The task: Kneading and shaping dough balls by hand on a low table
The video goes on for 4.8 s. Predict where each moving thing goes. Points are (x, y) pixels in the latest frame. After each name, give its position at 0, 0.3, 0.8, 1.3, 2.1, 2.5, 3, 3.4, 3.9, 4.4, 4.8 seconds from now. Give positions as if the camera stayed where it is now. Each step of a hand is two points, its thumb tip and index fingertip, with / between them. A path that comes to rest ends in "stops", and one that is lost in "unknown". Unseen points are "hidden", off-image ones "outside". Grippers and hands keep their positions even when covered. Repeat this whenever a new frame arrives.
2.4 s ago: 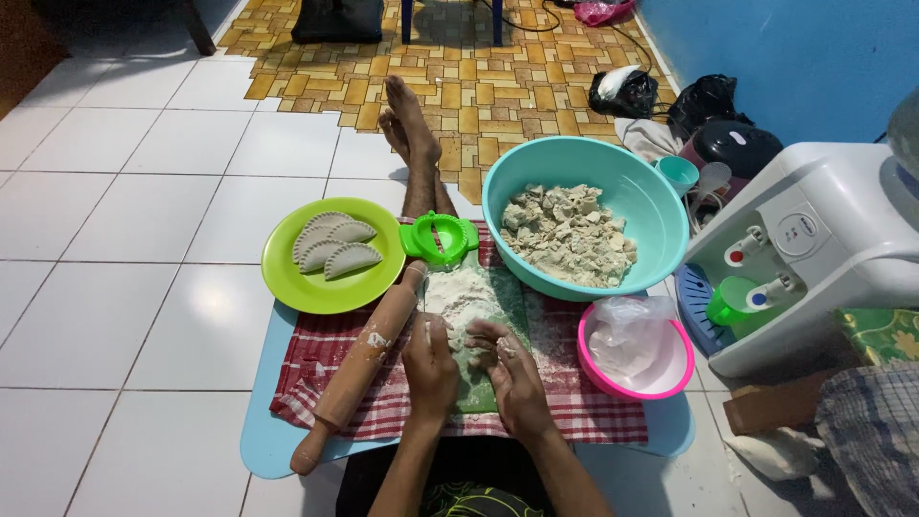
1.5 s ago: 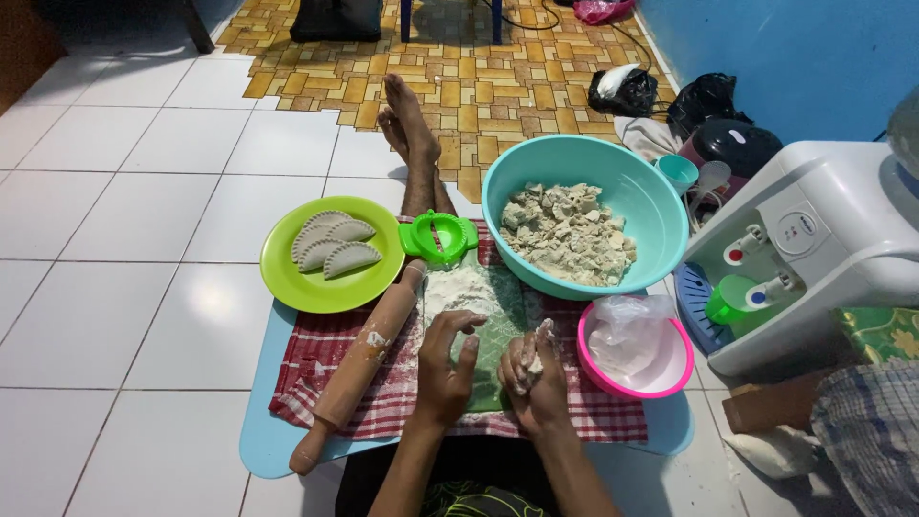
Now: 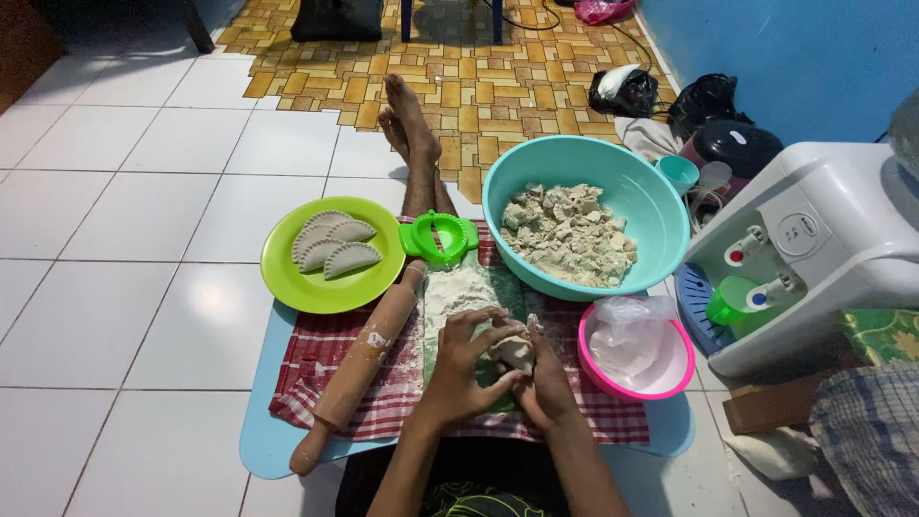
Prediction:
small pale dough ball: (513, 349) (521, 364) (490, 333) (505, 341) (479, 344) (459, 349) (483, 341) (488, 354) (507, 349) (498, 344) (491, 347)
left hand: (517, 378)/(520, 330) (501, 347)/(496, 320) (513, 356)/(494, 299) (518, 369)/(526, 323) (499, 346)/(494, 312) (457, 329)/(465, 326) (482, 337)/(495, 319) (492, 343)/(498, 327) (506, 359)/(511, 325) (502, 356)/(501, 329) (491, 345)/(488, 343)
right hand: (534, 324)/(505, 325) (529, 331)/(513, 357) (522, 344)/(494, 302) (506, 352)/(498, 359) (526, 359)/(491, 327) (491, 360)/(477, 328) (508, 342)/(492, 320) (490, 352)/(476, 339) (499, 351)/(488, 350) (527, 342)/(495, 343) (526, 338)/(491, 338)

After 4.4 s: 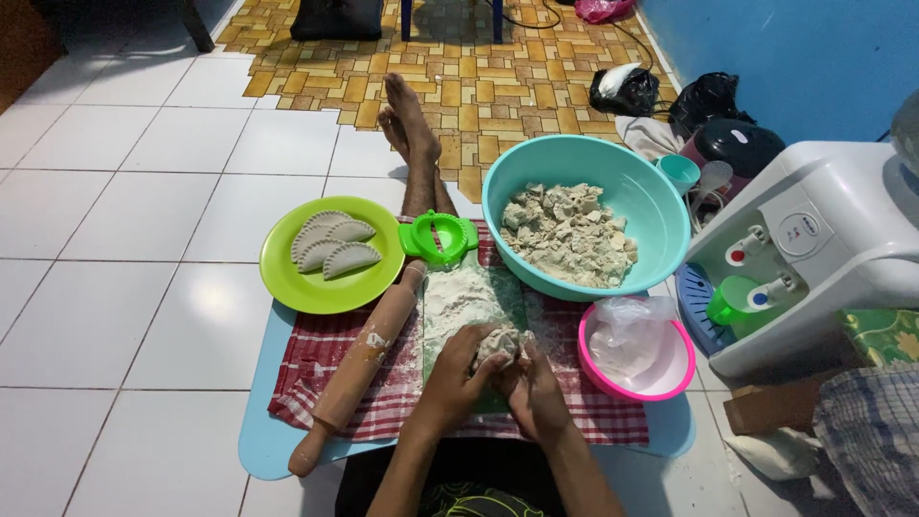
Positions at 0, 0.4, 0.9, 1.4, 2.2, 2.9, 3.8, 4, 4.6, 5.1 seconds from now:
left hand: (501, 358)/(500, 331) (490, 348)/(487, 345) (506, 367)/(520, 331) (502, 367)/(510, 322) (498, 352)/(508, 338) (490, 345)/(501, 321) (487, 345)/(500, 319) (492, 354)/(504, 322) (472, 341)/(490, 312) (499, 363)/(505, 323)
right hand: (527, 343)/(494, 344) (526, 340)/(490, 340) (524, 347)/(503, 342) (498, 358)/(487, 355) (515, 349)/(485, 341) (503, 350)/(484, 338) (509, 348)/(488, 332) (499, 357)/(484, 347) (511, 349)/(486, 341) (501, 354)/(485, 348)

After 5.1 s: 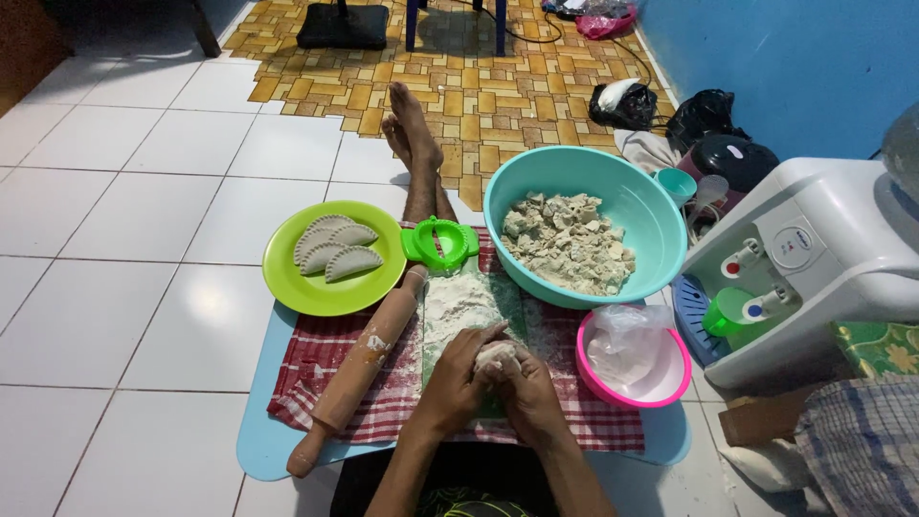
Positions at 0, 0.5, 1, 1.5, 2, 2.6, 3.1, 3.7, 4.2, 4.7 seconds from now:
small pale dough ball: (497, 358) (486, 350) (479, 347) (484, 359) (488, 349) (498, 352) (494, 352) (494, 361) (490, 356) (485, 351)
left hand: (500, 366)/(506, 327) (495, 352)/(493, 328) (474, 339)/(487, 332) (462, 360)/(497, 322) (497, 360)/(499, 335) (484, 359)/(505, 319) (499, 368)/(503, 328) (495, 361)/(506, 351) (495, 353)/(503, 342) (486, 350)/(493, 328)
right hand: (501, 358)/(485, 352) (520, 352)/(492, 338) (498, 359)/(485, 325) (498, 367)/(488, 344) (508, 352)/(484, 352) (494, 360)/(483, 358) (492, 361)/(479, 351) (483, 379)/(483, 343) (480, 387)/(480, 347) (500, 355)/(478, 343)

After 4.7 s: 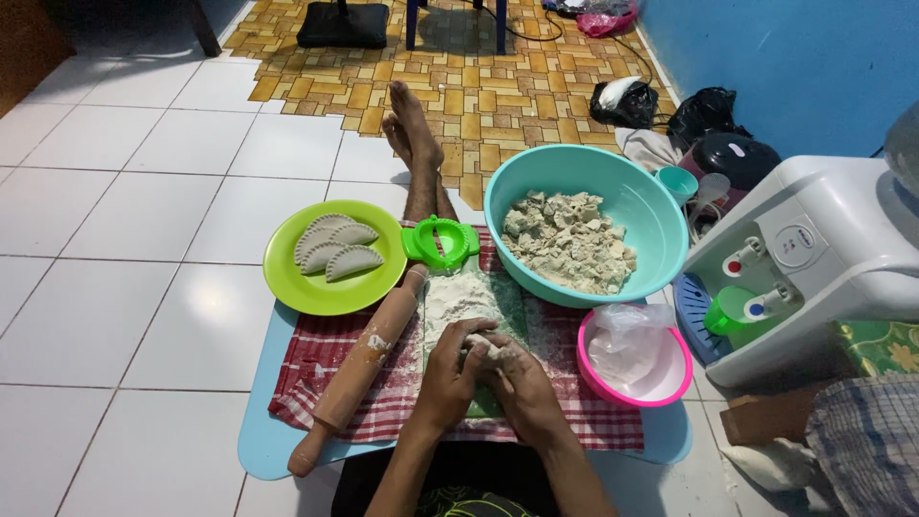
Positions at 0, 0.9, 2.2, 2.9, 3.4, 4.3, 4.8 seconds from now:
left hand: (486, 347)/(494, 325) (498, 367)/(502, 330) (498, 375)/(507, 362) (507, 379)/(516, 361) (510, 382)/(514, 362) (502, 363)/(501, 353) (494, 346)/(489, 315)
right hand: (500, 353)/(479, 341) (487, 371)/(478, 348) (484, 374)/(475, 349) (507, 366)/(483, 340) (508, 370)/(484, 342) (530, 339)/(484, 341) (510, 352)/(498, 328)

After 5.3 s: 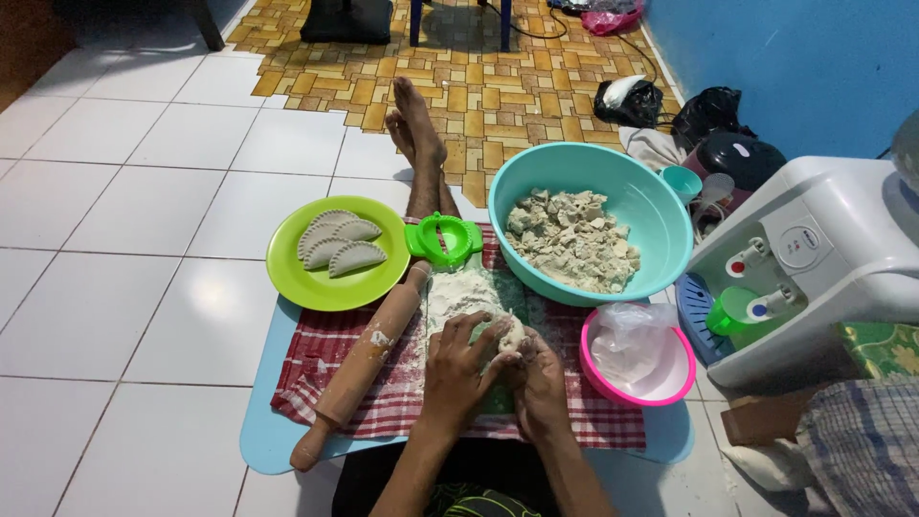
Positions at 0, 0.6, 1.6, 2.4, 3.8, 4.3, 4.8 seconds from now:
small pale dough ball: (510, 337) (502, 324) (514, 340) (509, 345) (501, 351) (496, 355) (485, 357)
left hand: (512, 355)/(504, 318) (511, 351)/(499, 310) (517, 374)/(525, 333) (518, 361)/(494, 298) (501, 355)/(506, 321) (495, 352)/(501, 329) (483, 345)/(490, 342)
right hand: (523, 341)/(508, 323) (509, 347)/(517, 312) (545, 334)/(504, 326) (507, 342)/(498, 344) (502, 352)/(493, 335) (511, 366)/(486, 338) (503, 359)/(481, 336)

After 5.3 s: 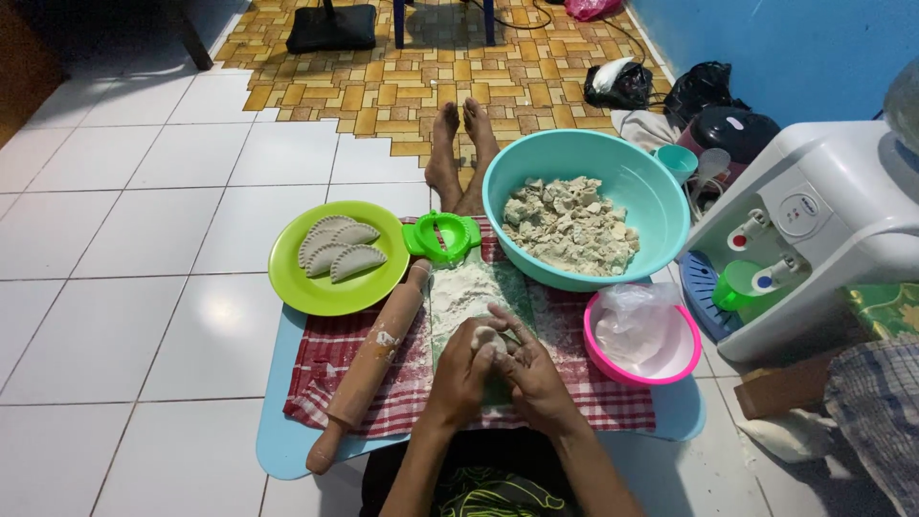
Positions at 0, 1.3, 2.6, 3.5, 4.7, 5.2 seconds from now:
left hand: (491, 349)/(502, 328) (464, 343)/(488, 328) (500, 346)/(500, 320) (494, 348)/(492, 300) (491, 340)/(507, 321) (494, 343)/(486, 301)
right hand: (491, 357)/(490, 305) (489, 371)/(483, 311) (527, 329)/(497, 327) (491, 352)/(476, 338) (489, 358)/(476, 337) (500, 346)/(479, 332)

